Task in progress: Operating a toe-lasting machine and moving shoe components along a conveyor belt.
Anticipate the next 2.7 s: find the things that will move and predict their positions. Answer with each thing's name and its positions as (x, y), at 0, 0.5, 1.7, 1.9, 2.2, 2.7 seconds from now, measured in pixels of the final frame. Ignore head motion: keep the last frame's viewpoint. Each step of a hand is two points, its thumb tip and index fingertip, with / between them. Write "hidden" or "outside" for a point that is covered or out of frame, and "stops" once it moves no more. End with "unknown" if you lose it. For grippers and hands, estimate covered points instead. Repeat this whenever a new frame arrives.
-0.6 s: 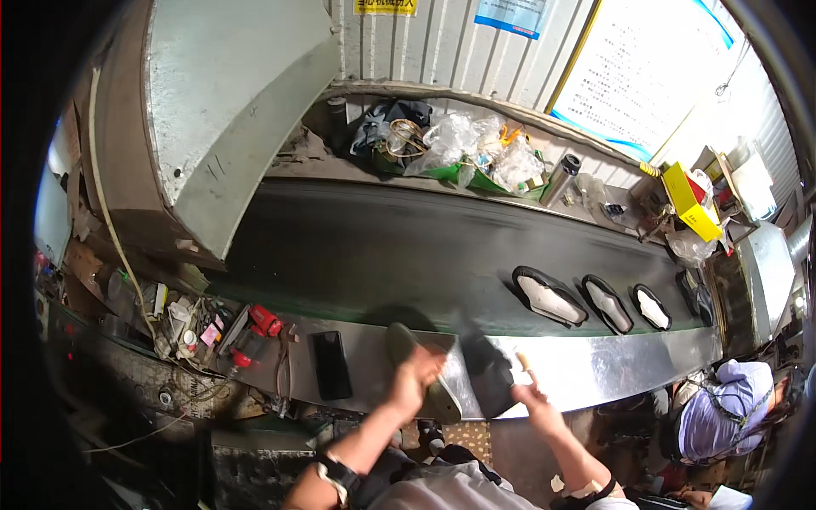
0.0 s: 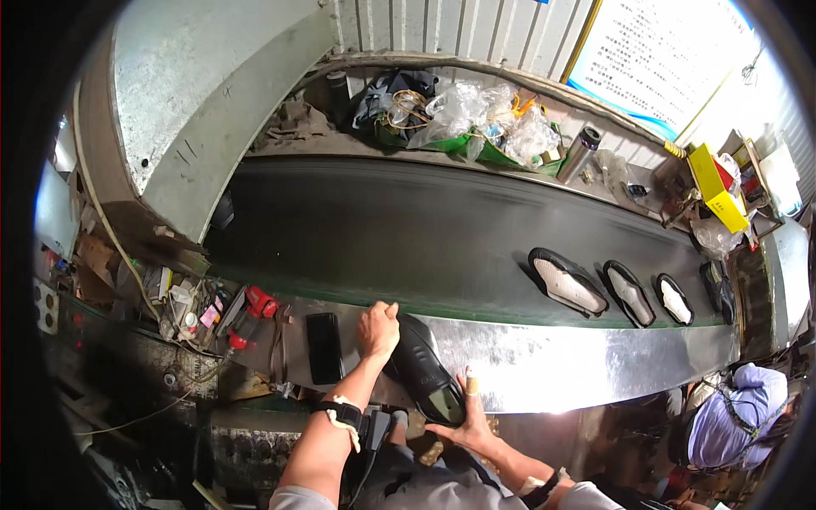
black leather shoe on green last: (425, 370) (426, 392) outside outside outside outside
left hand: (395, 305)/(388, 314) (404, 345)/(381, 341) outside outside outside outside
right hand: (433, 429)/(471, 378) (453, 441)/(458, 400) outside outside outside/(192, 500) outside/(194, 492)

